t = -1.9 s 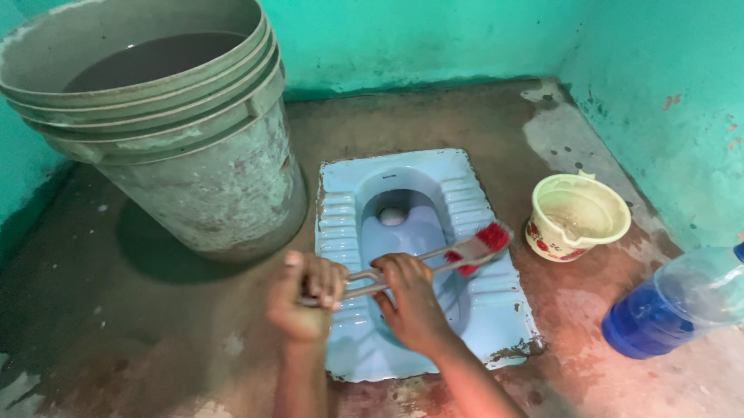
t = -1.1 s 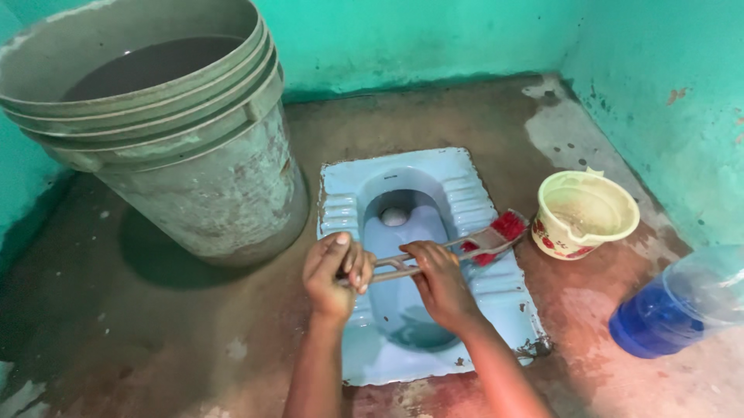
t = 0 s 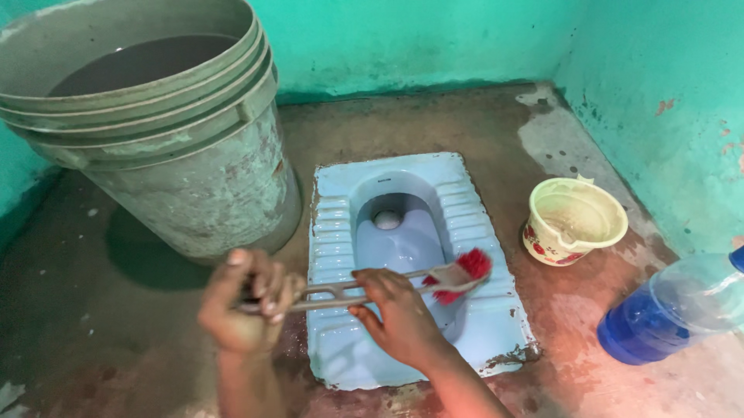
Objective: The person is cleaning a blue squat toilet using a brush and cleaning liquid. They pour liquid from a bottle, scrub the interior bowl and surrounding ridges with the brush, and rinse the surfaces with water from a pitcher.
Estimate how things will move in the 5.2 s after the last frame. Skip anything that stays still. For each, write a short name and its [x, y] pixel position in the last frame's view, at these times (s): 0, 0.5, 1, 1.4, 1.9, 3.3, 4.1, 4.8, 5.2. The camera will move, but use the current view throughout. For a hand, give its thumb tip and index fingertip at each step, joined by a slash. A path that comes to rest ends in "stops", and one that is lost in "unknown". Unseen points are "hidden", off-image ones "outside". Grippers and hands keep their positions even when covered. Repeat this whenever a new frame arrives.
toilet brush with red bristles: [370, 290] [378, 306] [386, 300] [362, 323] [363, 323] [420, 285] [440, 260] [446, 243] [452, 235]
left hand: [235, 256]/[252, 293] [227, 266]/[252, 304] [237, 265]/[263, 294] [181, 288]/[235, 301] [181, 287]/[228, 288] [369, 306]/[376, 268] [398, 315]/[413, 266] [455, 325]/[464, 321] [453, 311]/[457, 311]
right hand: [355, 309]/[357, 278] [367, 306]/[374, 306] [373, 293]/[378, 301] [353, 322]/[359, 322] [359, 323]/[356, 320] [389, 289]/[405, 290] [399, 281]/[420, 270] [412, 272]/[434, 274] [420, 263]/[439, 265]

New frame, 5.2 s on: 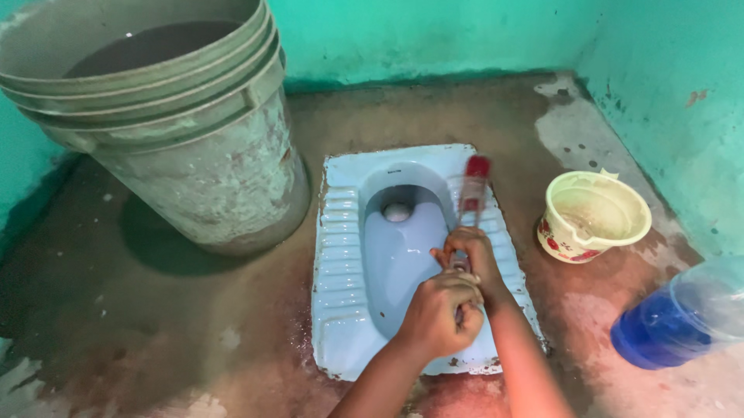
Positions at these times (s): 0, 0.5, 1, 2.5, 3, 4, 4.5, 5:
toilet brush with red bristles: [467, 230] [487, 222] [479, 220] [479, 215] [414, 228] [380, 229] stops
cream pitcher with red flowers: [591, 217] [591, 217] [591, 217] [591, 217] [591, 217] [591, 217] [570, 231] [563, 320]
left hand: [466, 308]/[470, 308] [475, 306]/[475, 304] [470, 306]/[466, 306] [475, 330]/[436, 264] [430, 267]/[407, 260] [382, 284]/[385, 274] [369, 294]/[370, 276] [373, 291]/[373, 280]
right hand: [433, 257]/[453, 261] [449, 254]/[464, 256] [452, 257]/[467, 219] [478, 236]/[479, 224] [422, 241]/[420, 225] [500, 227]/[518, 228] [553, 239]/[567, 226] [544, 295]/[542, 265]

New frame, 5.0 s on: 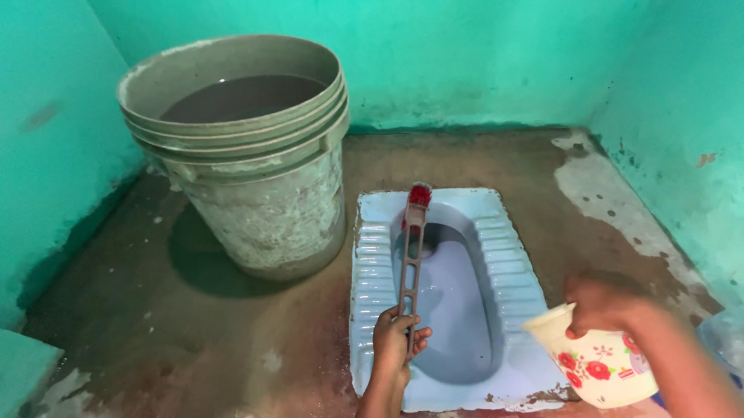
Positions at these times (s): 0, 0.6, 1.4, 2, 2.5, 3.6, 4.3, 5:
toilet brush with red bristles: [412, 262] [411, 260] [395, 253] [448, 280] [458, 287] [550, 321] [544, 347] [544, 347]
cream pitcher with red flowers: [599, 354] [580, 240] [457, 243] [597, 262] [581, 230] [636, 260] stops
clear bottle of blue cleaner: [723, 348] [723, 348] [723, 348] [723, 348] [723, 348] [734, 360] [714, 341] outside
blue bottle cap: hidden hidden hidden hidden hidden outside [718, 261] [472, 310]
left hand: [409, 319]/[407, 309] [415, 317]/[408, 308] [405, 306]/[408, 295] [441, 330]/[449, 330] [450, 338]/[457, 339] [519, 397]/[518, 393] [541, 396]/[489, 311] [427, 354]/[396, 308]
right hand: [573, 333]/[570, 305] [565, 261]/[579, 253] [453, 265]/[463, 257] [529, 268]/[532, 274] [564, 249]/[568, 247] [736, 308]/outside [675, 251]/[695, 263] [473, 306]/[489, 313]

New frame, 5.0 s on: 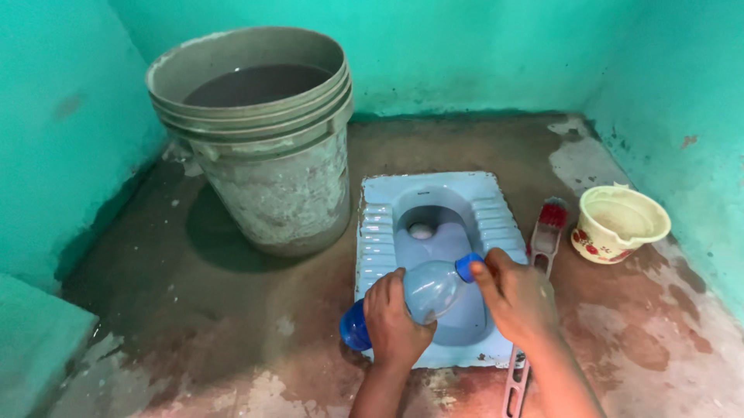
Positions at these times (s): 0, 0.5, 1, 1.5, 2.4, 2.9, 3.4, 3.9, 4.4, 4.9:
clear bottle of blue cleaner: [409, 300] [414, 290] [407, 291] [409, 304] [412, 302] [414, 298] [425, 298] [425, 299] [410, 284] [397, 263]
blue bottle cap: [470, 267] [472, 271] [474, 285] [472, 286] [473, 284] [480, 282] [545, 273] [572, 305] [598, 336] [598, 336]
left hand: [430, 310]/[403, 269] [429, 324]/[409, 278] [426, 329]/[412, 280] [429, 334]/[413, 279] [432, 334]/[415, 280] [434, 334]/[416, 280] [432, 332]/[414, 278] [433, 330]/[415, 278] [447, 310]/[406, 273] [449, 309]/[399, 283]
right hand: [470, 261]/[485, 271] [454, 264]/[474, 277] [458, 280]/[478, 289] [478, 305]/[466, 279] [465, 298]/[466, 292] [467, 290]/[468, 262] [557, 295]/[532, 275] [595, 330]/[607, 316] [438, 357]/[426, 274] [463, 318]/[451, 253]

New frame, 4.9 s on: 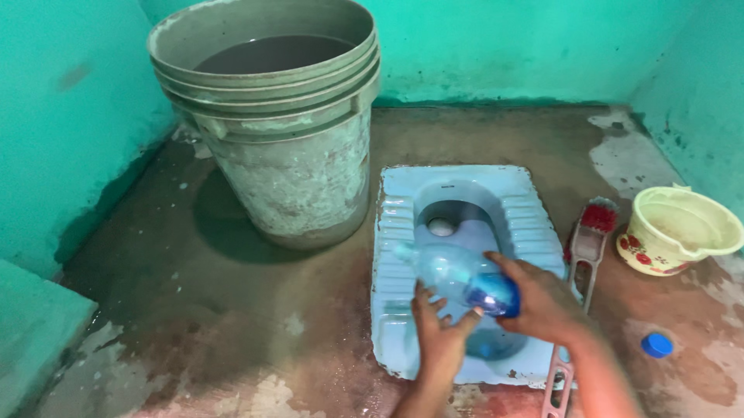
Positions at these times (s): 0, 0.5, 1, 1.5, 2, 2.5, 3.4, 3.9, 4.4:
clear bottle of blue cleaner: [465, 278] [489, 289] [486, 291] [484, 293] [484, 290] [479, 291] [470, 281] [457, 223] [451, 175]
left hand: [479, 312]/[421, 279] [503, 336]/[439, 292] [489, 330]/[434, 291] [483, 332]/[435, 294] [483, 331]/[435, 293] [478, 330]/[432, 293] [473, 324]/[426, 288] [472, 325]/[434, 285] [474, 329]/[442, 290]
right hand: [498, 323]/[484, 249] [534, 333]/[508, 259] [529, 331]/[505, 260] [531, 331]/[506, 262] [529, 327]/[507, 262] [524, 326]/[501, 264] [506, 318]/[495, 254] [482, 261]/[483, 207] [463, 208]/[474, 164]

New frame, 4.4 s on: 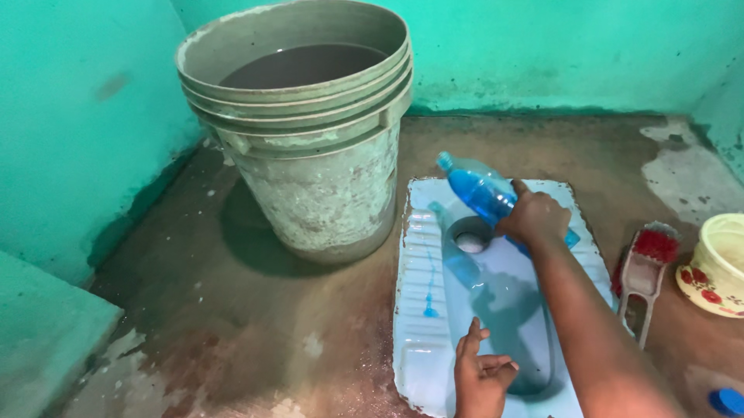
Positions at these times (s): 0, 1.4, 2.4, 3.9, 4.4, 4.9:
clear bottle of blue cleaner: [488, 195] [704, 287] [731, 349] [734, 359] [697, 285] [713, 320]
right hand: [500, 233]/[514, 184] [730, 351]/outside outside outside [728, 346]/outside outside

